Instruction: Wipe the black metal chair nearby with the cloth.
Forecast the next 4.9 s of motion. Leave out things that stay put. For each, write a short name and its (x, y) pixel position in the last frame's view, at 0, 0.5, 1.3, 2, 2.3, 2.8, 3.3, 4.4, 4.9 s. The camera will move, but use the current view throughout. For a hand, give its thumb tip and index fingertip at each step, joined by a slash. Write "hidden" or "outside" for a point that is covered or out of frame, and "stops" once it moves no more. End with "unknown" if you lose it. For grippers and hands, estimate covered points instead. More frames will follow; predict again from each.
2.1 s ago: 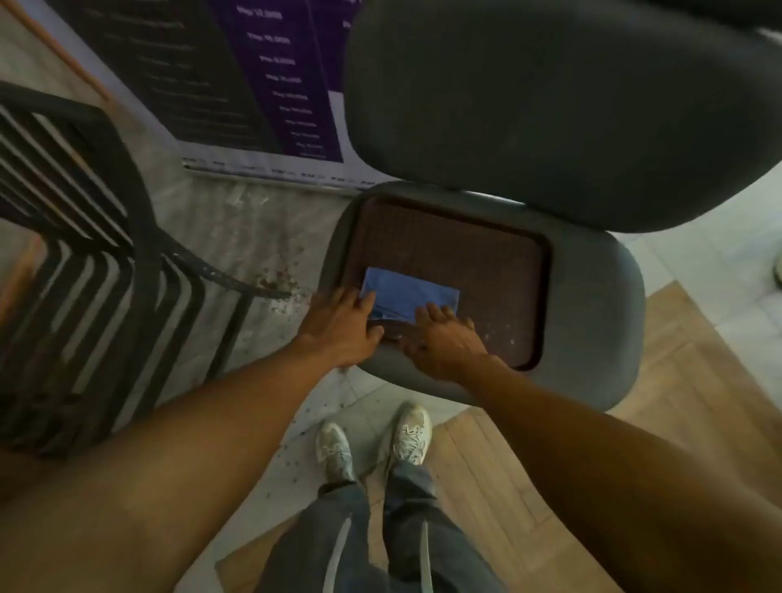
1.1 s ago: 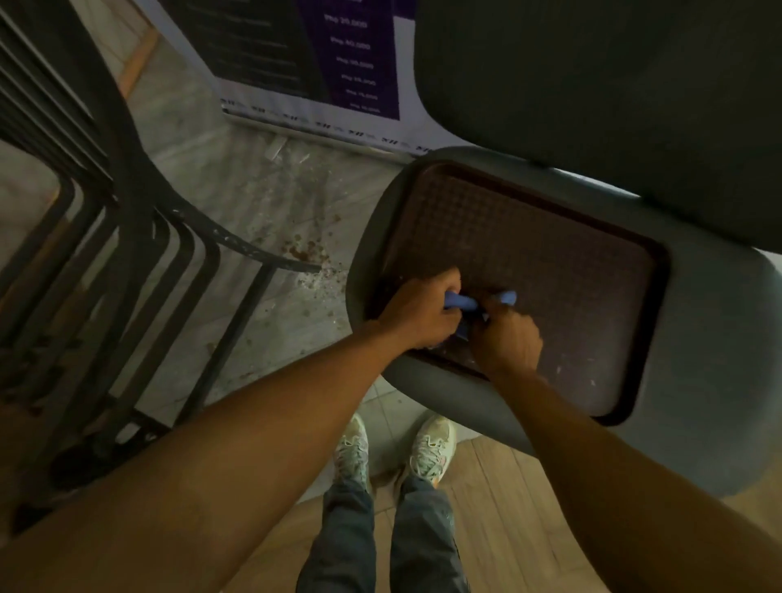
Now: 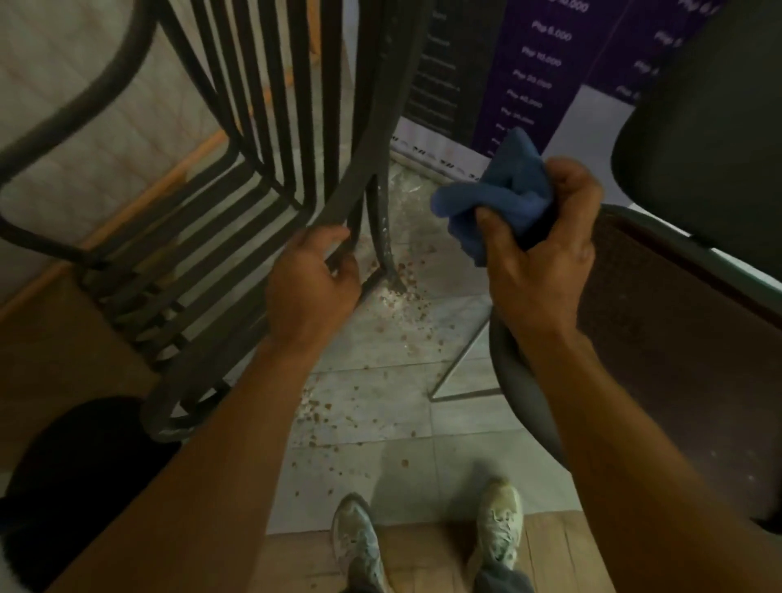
blue cloth: (503, 198) (399, 198) (371, 204) (368, 197) (377, 260) (375, 205) (389, 268) (399, 283) (394, 285)
left hand: (353, 250)/(348, 226) (364, 248)/(333, 202) (362, 245)/(339, 205) (359, 252)/(342, 211) (354, 251)/(344, 214) (361, 256)/(351, 228) (385, 300)/(378, 265) (377, 312)/(366, 277) (378, 313)/(366, 277)
right hand: (494, 208)/(553, 167) (405, 203)/(443, 171) (377, 209)/(394, 181) (377, 201)/(392, 175) (384, 260)/(394, 239) (385, 212)/(397, 190) (393, 272)/(393, 258) (403, 283)/(406, 268) (390, 292)/(404, 274)

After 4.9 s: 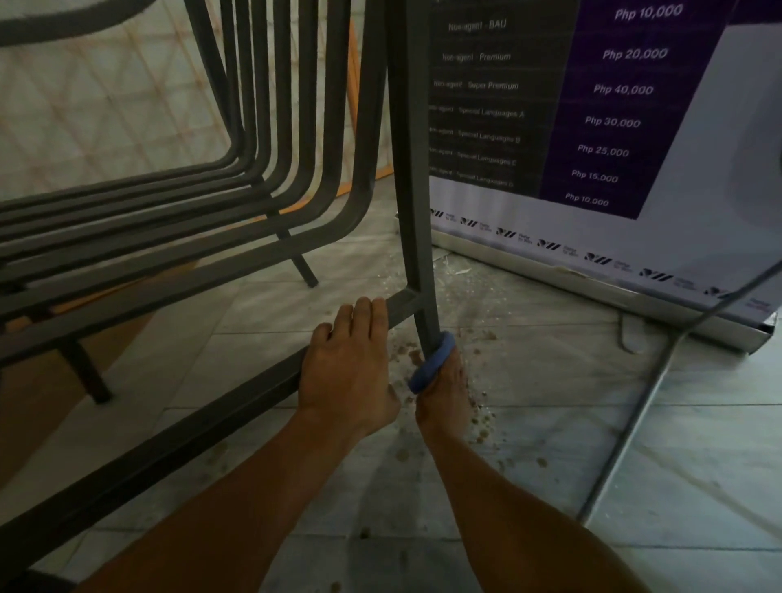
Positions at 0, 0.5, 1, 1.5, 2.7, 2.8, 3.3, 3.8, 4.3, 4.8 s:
blue cloth: (431, 362) (435, 366) (428, 331) (403, 208) outside outside hidden hidden outside outside
left hand: (396, 381)/(379, 291) (402, 383)/(382, 291) (406, 389)/(380, 289) (409, 392)/(379, 289) (277, 103)/outside outside unknown
right hand: (423, 374)/(449, 345) (426, 373)/(421, 354) (438, 340)/(438, 331) (415, 195)/(438, 162) outside outside unknown

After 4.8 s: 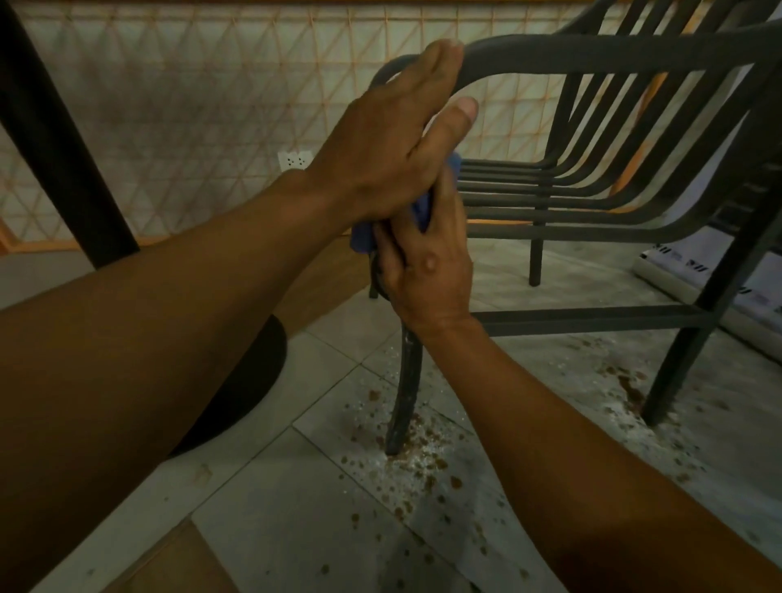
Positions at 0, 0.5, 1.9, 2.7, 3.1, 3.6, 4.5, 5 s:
blue cloth: (415, 208) (418, 314) (415, 362) (396, 399) (385, 444) (380, 441) (389, 420) (426, 339)
left hand: (456, 100)/(446, 39) (432, 219)/(420, 140) (425, 249)/(434, 186) (417, 263)/(405, 251) (412, 269)/(408, 250) (417, 332)/(416, 267) (391, 347)/(420, 299) (415, 350)/(417, 297)
right hand: (382, 220)/(392, 187) (414, 332)/(417, 298) (407, 378)/(399, 377) (399, 408)/(399, 400) (393, 445)/(393, 443) (394, 439)/(394, 436) (387, 422)/(386, 421) (401, 353)/(407, 345)

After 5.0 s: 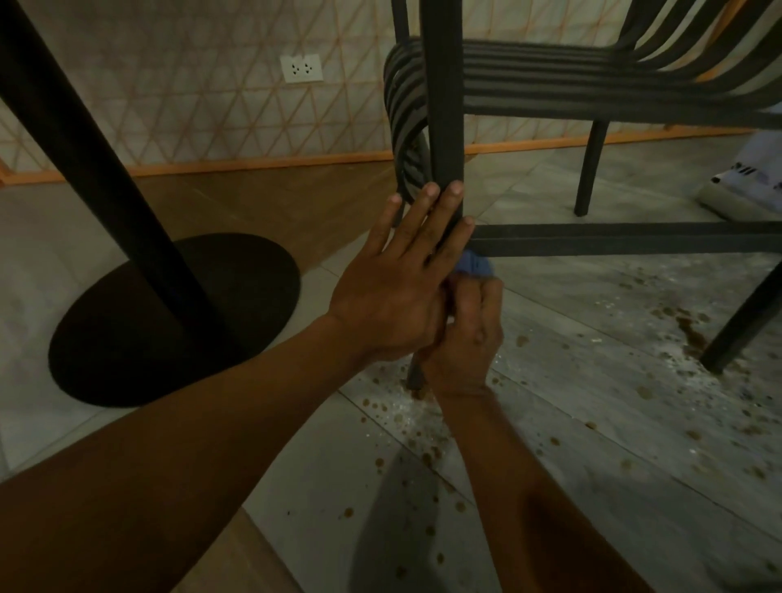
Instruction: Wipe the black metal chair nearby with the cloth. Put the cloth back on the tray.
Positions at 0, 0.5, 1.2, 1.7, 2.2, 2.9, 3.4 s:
blue cloth: (470, 265) (479, 197) outside outside outside hidden hidden
left hand: (458, 277)/(463, 208) (459, 223)/(460, 143) outside outside outside unknown
right hand: (438, 283)/(446, 273) (473, 219)/(473, 216) outside outside outside unknown

